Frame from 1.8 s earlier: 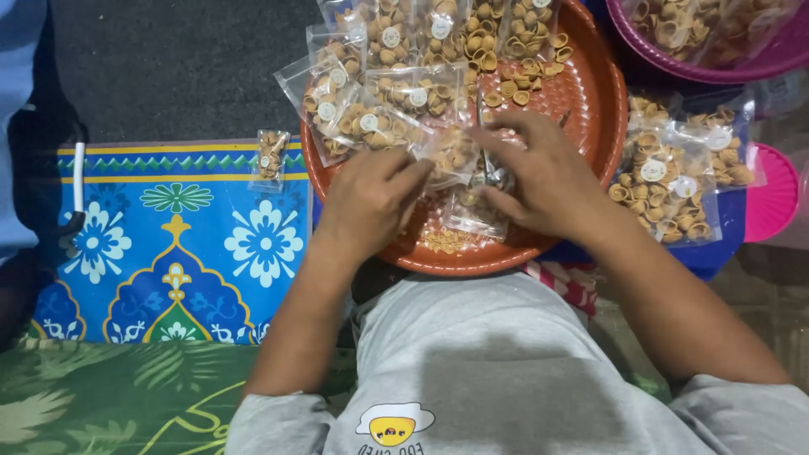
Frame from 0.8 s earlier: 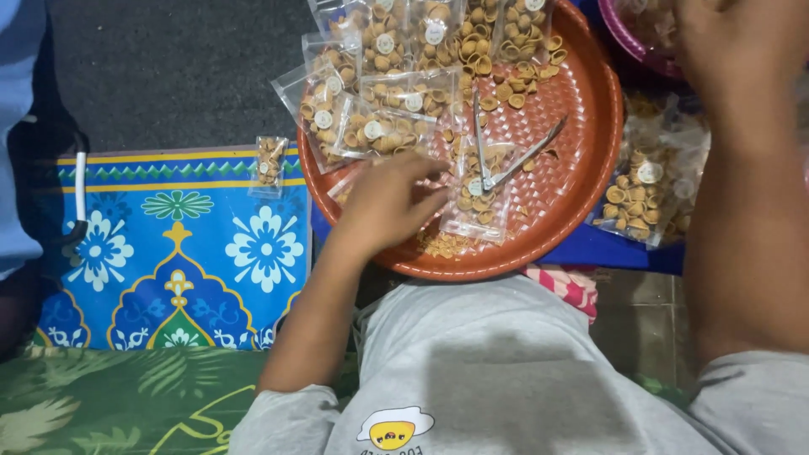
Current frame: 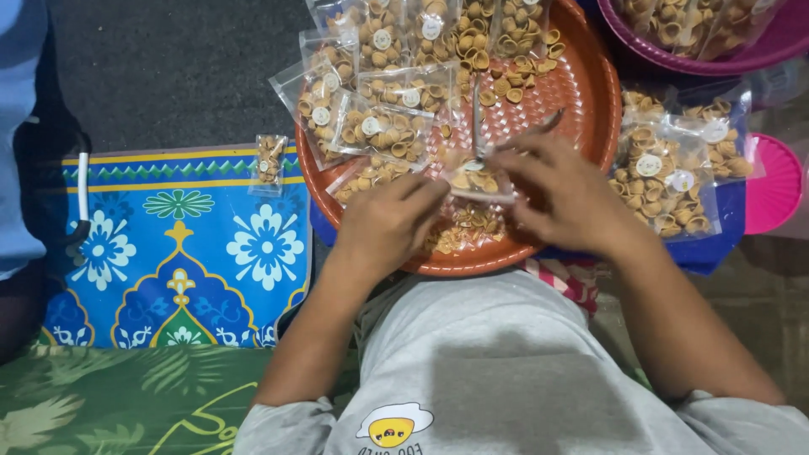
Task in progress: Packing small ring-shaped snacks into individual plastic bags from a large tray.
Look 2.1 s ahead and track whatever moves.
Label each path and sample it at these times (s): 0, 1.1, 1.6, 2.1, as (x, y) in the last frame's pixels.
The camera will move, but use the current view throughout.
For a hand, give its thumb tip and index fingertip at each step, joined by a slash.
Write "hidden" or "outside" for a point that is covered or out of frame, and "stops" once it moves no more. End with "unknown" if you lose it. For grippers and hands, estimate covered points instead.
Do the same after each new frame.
filled snack bag: (473, 182) hidden (734, 42) (731, 43)
left hand: (438, 207)/(446, 190) (375, 159)/(372, 138) (365, 160)/(331, 117) (349, 124)/(346, 98)

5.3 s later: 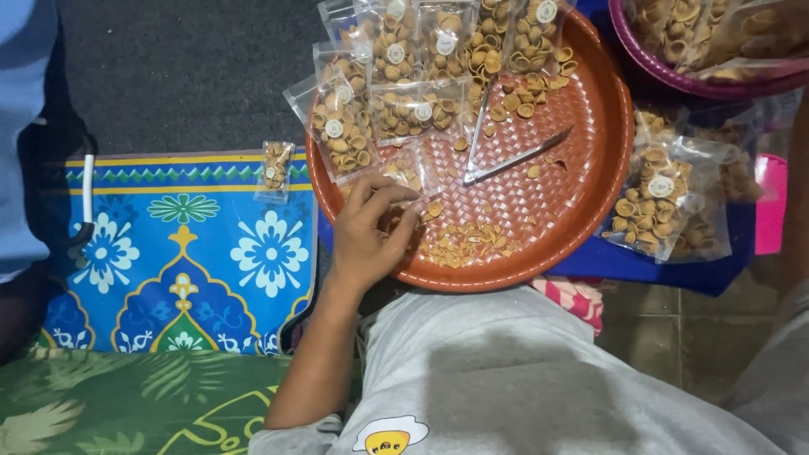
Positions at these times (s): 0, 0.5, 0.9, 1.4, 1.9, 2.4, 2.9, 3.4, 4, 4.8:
open clear plastic bag: hidden hidden hidden (512, 211) (502, 218) (496, 221) (494, 234) (501, 243) (507, 247) (489, 226)
left hand: (420, 206)/(415, 199) (427, 209)/(425, 201) (459, 199)/(455, 184) (532, 259)/(527, 170) (527, 260)/(522, 175) (524, 255)/(514, 182) (528, 278)/(516, 200) (530, 285)/(531, 213) (533, 307)/(546, 245) (504, 264)/(549, 173)

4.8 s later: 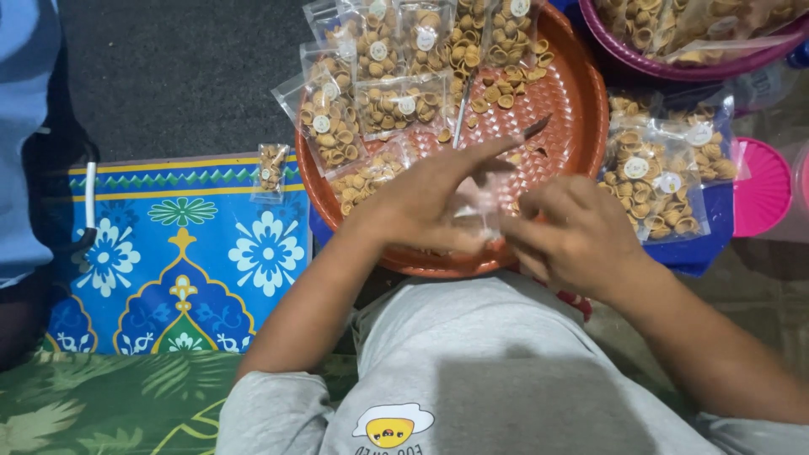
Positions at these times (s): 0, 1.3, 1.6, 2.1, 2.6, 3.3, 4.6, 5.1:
metal tongs: (484, 124) (484, 124) (484, 124) (470, 161) (498, 145) (511, 101) (488, 165) (485, 170)
open clear plastic bag: (474, 209) (474, 222) (401, 172) (346, 177) (457, 154) (423, 156) (426, 166) (424, 165)
left hand: (489, 245)/(526, 152) (478, 260)/(507, 198) (429, 206)/(424, 129) (385, 188)/(357, 112) (494, 163)/(473, 142) (450, 152)/(440, 120) (470, 157)/(447, 123) (449, 163)/(434, 143)
right hand: (509, 231)/(507, 227) (494, 249)/(491, 237) (507, 179)/(497, 141) (509, 161)/(506, 143) (517, 134)/(547, 98) (501, 116)/(550, 76) (515, 224)/(513, 186) (498, 219)/(506, 185)

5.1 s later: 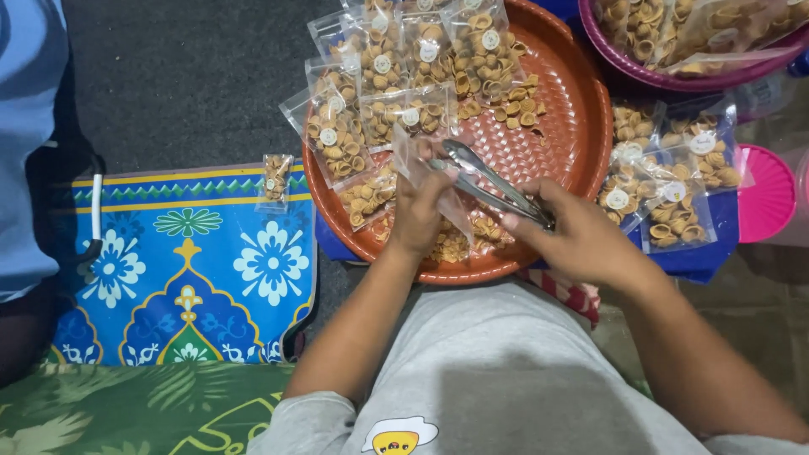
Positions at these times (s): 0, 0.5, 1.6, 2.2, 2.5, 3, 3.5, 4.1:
metal tongs: (493, 185) (489, 98) (519, 91) (529, 134) (540, 124) (535, 135) (539, 157) (532, 71)
open clear plastic bag: (430, 177) (393, 157) (436, 162) (474, 162) (477, 153) (492, 170) (484, 162) (414, 160)
left hand: (455, 175)/(439, 155) (448, 160)/(397, 114) (483, 182)/(438, 134) (517, 174)/(490, 145) (515, 187)/(461, 108) (521, 203)/(484, 125) (513, 192)/(483, 115) (440, 177)/(425, 125)
right hand: (505, 230)/(511, 196) (494, 124)/(508, 112) (527, 105)/(547, 86) (563, 166)/(554, 186) (570, 153)/(582, 186) (570, 165)/(585, 195) (557, 184)/(547, 170) (536, 97)/(552, 61)

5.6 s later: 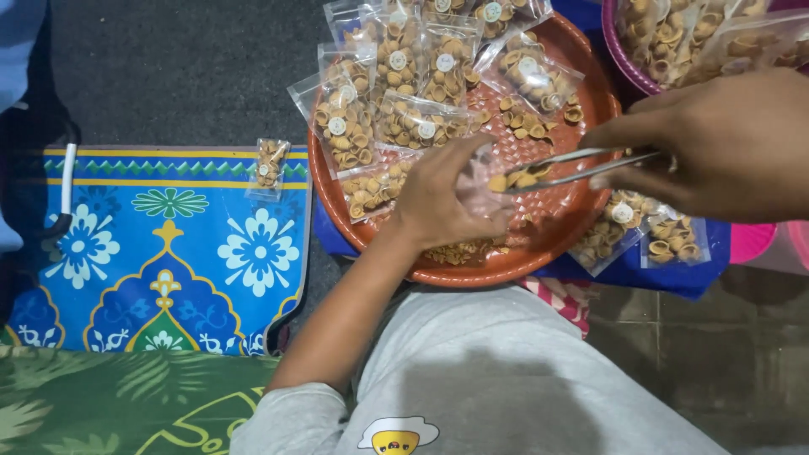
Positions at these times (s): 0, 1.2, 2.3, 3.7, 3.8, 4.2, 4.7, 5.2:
metal tongs: (582, 167) (554, 154) (587, 155) (579, 74) (569, 60) (535, 62) (519, 67) (559, 98)
open clear plastic bag: (483, 187) (511, 125) (492, 143) (382, 182) (384, 180) (397, 180) (414, 183) (454, 175)
left hand: (511, 212)/(497, 140) (549, 114)/(531, 102) (515, 168)/(504, 117) (401, 188)/(405, 131) (403, 190)/(409, 134) (415, 195)/(426, 136) (433, 200)/(444, 141) (477, 196)/(468, 133)
right hand: (603, 182)/(584, 143) (557, 177)/(585, 177) (593, 173)/(598, 164) (582, 98)/(595, 72) (568, 86)/(594, 71) (526, 82)/(559, 66) (520, 84)/(533, 71) (565, 118)/(571, 101)

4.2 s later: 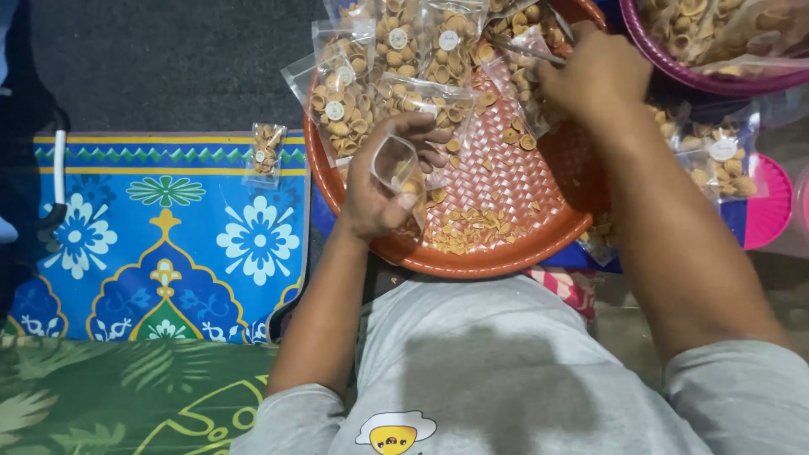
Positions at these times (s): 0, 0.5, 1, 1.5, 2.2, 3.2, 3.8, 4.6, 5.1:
metal tongs: (546, 40) (529, 46) (574, 81) (588, 171) (506, 178) (532, 51) (512, 56) (569, 121) (549, 169)
open clear plastic bag: (401, 172) (419, 174) (461, 164) (493, 175) (500, 183) (407, 149) (410, 135) (492, 154) (497, 148)
left hand: (420, 188)/(432, 124) (440, 192)/(450, 129) (484, 186)/(476, 119) (516, 212)/(513, 130) (513, 217)/(510, 158) (420, 134)/(420, 106) (429, 125)/(429, 102) (528, 174)/(497, 126) (536, 169)/(483, 116)
right hand: (536, 62)/(571, 44) (530, 65)/(543, 50) (581, 102)/(586, 83) (603, 191)/(590, 154) (544, 181)/(543, 172) (526, 73)/(565, 22) (517, 71)/(529, 39) (588, 147)/(582, 132) (553, 196)/(564, 165)

